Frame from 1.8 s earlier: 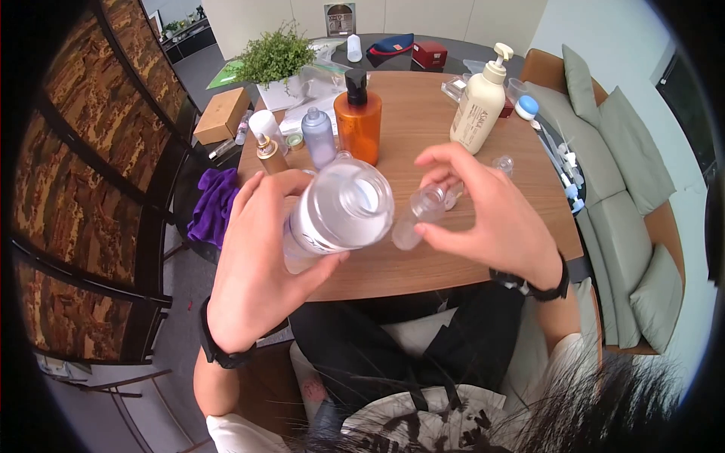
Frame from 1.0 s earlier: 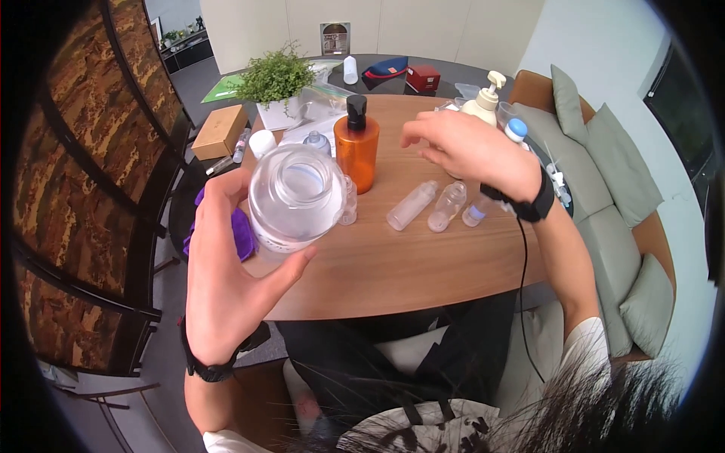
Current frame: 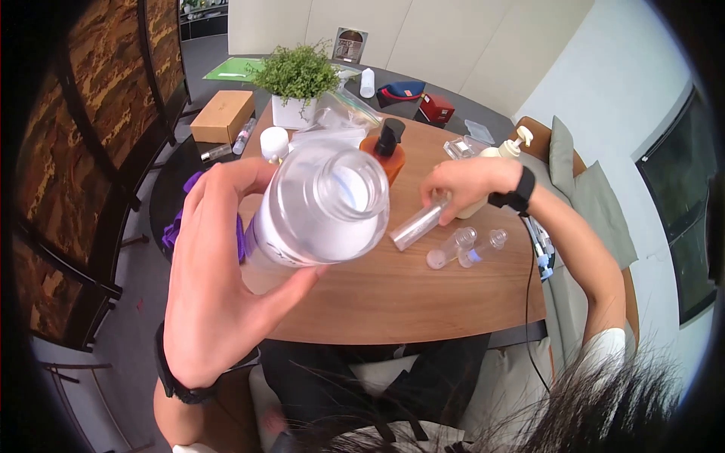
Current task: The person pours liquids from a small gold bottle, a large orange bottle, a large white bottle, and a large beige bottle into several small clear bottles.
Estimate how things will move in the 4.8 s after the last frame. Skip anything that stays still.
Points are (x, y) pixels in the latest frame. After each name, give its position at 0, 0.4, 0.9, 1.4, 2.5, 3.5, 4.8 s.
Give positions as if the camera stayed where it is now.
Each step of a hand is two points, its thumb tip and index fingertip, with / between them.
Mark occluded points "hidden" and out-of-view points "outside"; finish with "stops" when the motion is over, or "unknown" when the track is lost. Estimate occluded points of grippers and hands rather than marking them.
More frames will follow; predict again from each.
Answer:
large clear Dove bottle: (312, 217) (317, 214) (326, 228) (308, 217) (375, 288) (365, 285) (355, 260)
small clear bottle: (356, 227) (356, 227) (356, 227) (356, 227) (457, 342) (416, 338) (420, 279)
small clear plain bottle: (419, 223) (428, 205) (423, 245) (428, 239) stops
left hand: (295, 263)/(264, 169) (300, 262)/(271, 168) (312, 270)/(291, 180) (305, 254)/(275, 171) (338, 310)/(371, 251) (333, 312)/(390, 283) (353, 300)/(335, 216)
right hand: (445, 224)/(431, 205) (447, 211)/(441, 182) (442, 250)/(434, 226) (414, 219)/(425, 199) (444, 366)/(460, 322) (401, 351)/(418, 317) (421, 298)/(425, 246)

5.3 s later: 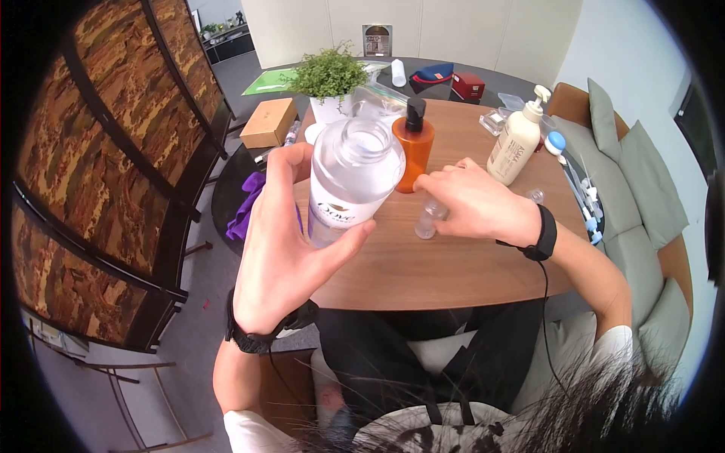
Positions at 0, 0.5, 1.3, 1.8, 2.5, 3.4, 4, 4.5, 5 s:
large clear Dove bottle: (349, 183) (324, 172) (412, 248) (409, 247) (407, 241) (403, 241) (401, 242) (394, 225) (335, 184)
small frosted lavender bottle: hidden (363, 210) (479, 299) (479, 297) (477, 297) (473, 296) (476, 296) (493, 250) (402, 220)
left hand: (365, 225)/(316, 154) (348, 208)/(295, 141) (381, 269)/(417, 221) (383, 276)/(429, 236) (391, 268)/(429, 243) (392, 273)/(431, 247) (388, 276)/(434, 249) (381, 265)/(377, 186) (359, 223)/(315, 157)
right hand: (439, 221)/(429, 194) (368, 213)/(362, 189) (458, 320)/(468, 284) (446, 314)/(461, 278) (442, 315)/(457, 280) (435, 316)/(450, 278) (435, 315)/(450, 280) (443, 284)/(456, 238) (410, 227)/(390, 188)

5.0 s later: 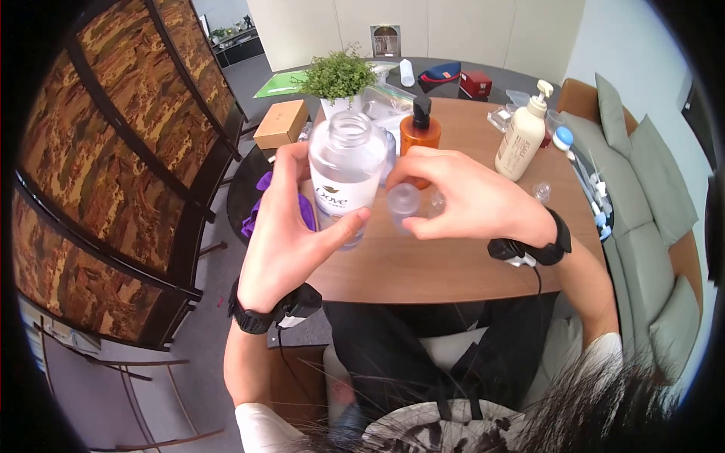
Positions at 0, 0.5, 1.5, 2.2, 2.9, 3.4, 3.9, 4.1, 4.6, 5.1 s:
large clear Dove bottle: (344, 179) (415, 233) (435, 242) (298, 169) (325, 171) (337, 175) (442, 252) (455, 263) (454, 272) (448, 256)
small clear bottle: (435, 203) hidden hidden hidden hidden (438, 213) (523, 198) (532, 206) (545, 198) (516, 186)
small frosted lavender bottle: (403, 207) (504, 199) (518, 190) (392, 199) (382, 215) stops
left hand: (368, 215)/(325, 154) (416, 274)/(407, 208) (434, 291)/(426, 214) (334, 210)/(274, 117) (359, 212)/(294, 124) (372, 222)/(309, 132) (443, 298)/(430, 218) (453, 308)/(446, 235) (457, 316)/(451, 243) (454, 300)/(437, 225)
right hand: (417, 219)/(397, 182) (502, 222)/(492, 174) (513, 221)/(507, 163) (399, 213)/(377, 168) (382, 228)/(373, 194) (445, 226)/(440, 193) (526, 226)/(513, 171) (537, 239)/(531, 185) (532, 242)/(522, 241) (529, 202)/(511, 184)

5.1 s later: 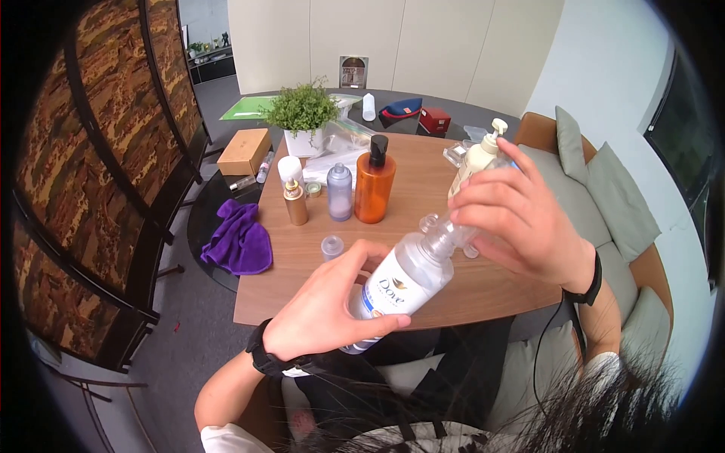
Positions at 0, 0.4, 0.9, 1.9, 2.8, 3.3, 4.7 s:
large clear Dove bottle: (399, 287) (377, 266) (337, 229) (352, 234) (403, 294) (407, 299) (370, 251)
small clear bottle: (462, 221) (449, 203) (392, 233) hidden (378, 246) stops
small clear plain bottle: (429, 224) hidden hidden (419, 238) (492, 230) (493, 227) (435, 234)
left hand: (406, 326)/(389, 258) (382, 307)/(367, 241) (357, 272)/(317, 189) (367, 275)/(331, 199) (403, 332)/(393, 271) (408, 339)/(399, 274) (381, 298)/(350, 217)
right hand: (475, 236)/(457, 220) (463, 216)/(446, 192) (397, 243)/(386, 194) (427, 245)/(427, 219) (484, 254)/(474, 248) (482, 259)/(475, 262) (454, 244)/(440, 204)

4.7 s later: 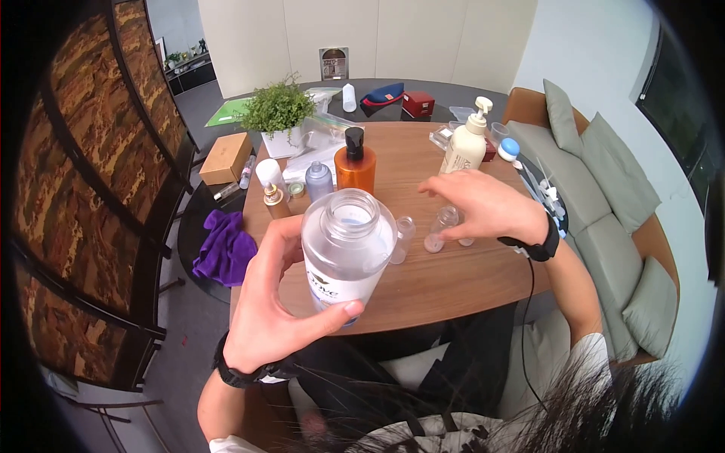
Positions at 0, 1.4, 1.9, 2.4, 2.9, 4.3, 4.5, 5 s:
large clear Dove bottle: (344, 258) (399, 307) (401, 302) (385, 276) (381, 276) (407, 311) stops
small clear bottle with yellow label: (442, 229) (472, 224) (464, 226) (457, 220) (436, 232) stops
small clear bottle with blue label: (467, 238) (467, 238) (467, 238) (467, 238) hidden (487, 237) stops
left hand: (361, 308)/(321, 223) (404, 341)/(389, 279) (404, 340)/(389, 275) (394, 326)/(364, 244) (390, 324)/(359, 242) (409, 345)/(400, 285) stops
right hand: (444, 235)/(426, 194) (468, 253)/(448, 258) (475, 243)/(448, 235) (463, 241)/(458, 204) (441, 238)/(440, 204) (483, 263)/(456, 258) (480, 265)/(456, 268) (487, 256)/(457, 251)

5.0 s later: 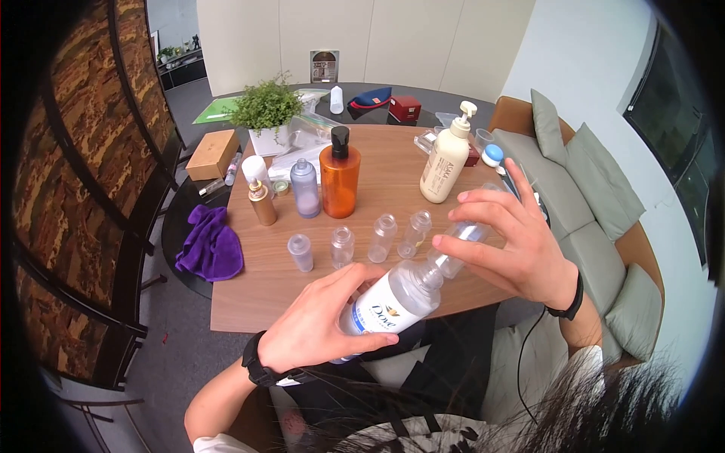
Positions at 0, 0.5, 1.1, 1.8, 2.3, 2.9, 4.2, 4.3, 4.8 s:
large clear Dove bottle: (391, 305) (391, 304) (401, 337) (338, 304) (440, 137) (394, 169) (401, 170) stops
small clear bottle with blue label: (467, 232) (459, 275) (449, 231) (441, 235) stops
blue pump head with tube: (534, 227) (534, 227) (534, 227) (534, 227) (534, 227) (534, 227) (532, 226) (537, 224) (523, 153)
left hand: (392, 342)/(385, 278) (392, 339)/(385, 273) (401, 366)/(402, 306) (380, 348)/(351, 237) (464, 149)/(434, 100) (397, 174)/(380, 112) (348, 390)/(354, 377) (344, 391)/(351, 378) (352, 394)/(352, 381)
right hand: (468, 253)/(439, 246) (462, 292)/(448, 256) (449, 242)/(452, 218) (484, 350)/(478, 355) (435, 363)/(424, 357) (421, 368)/(413, 359) (535, 235)/(539, 232) (541, 232)/(546, 227) (568, 195)/(560, 159)

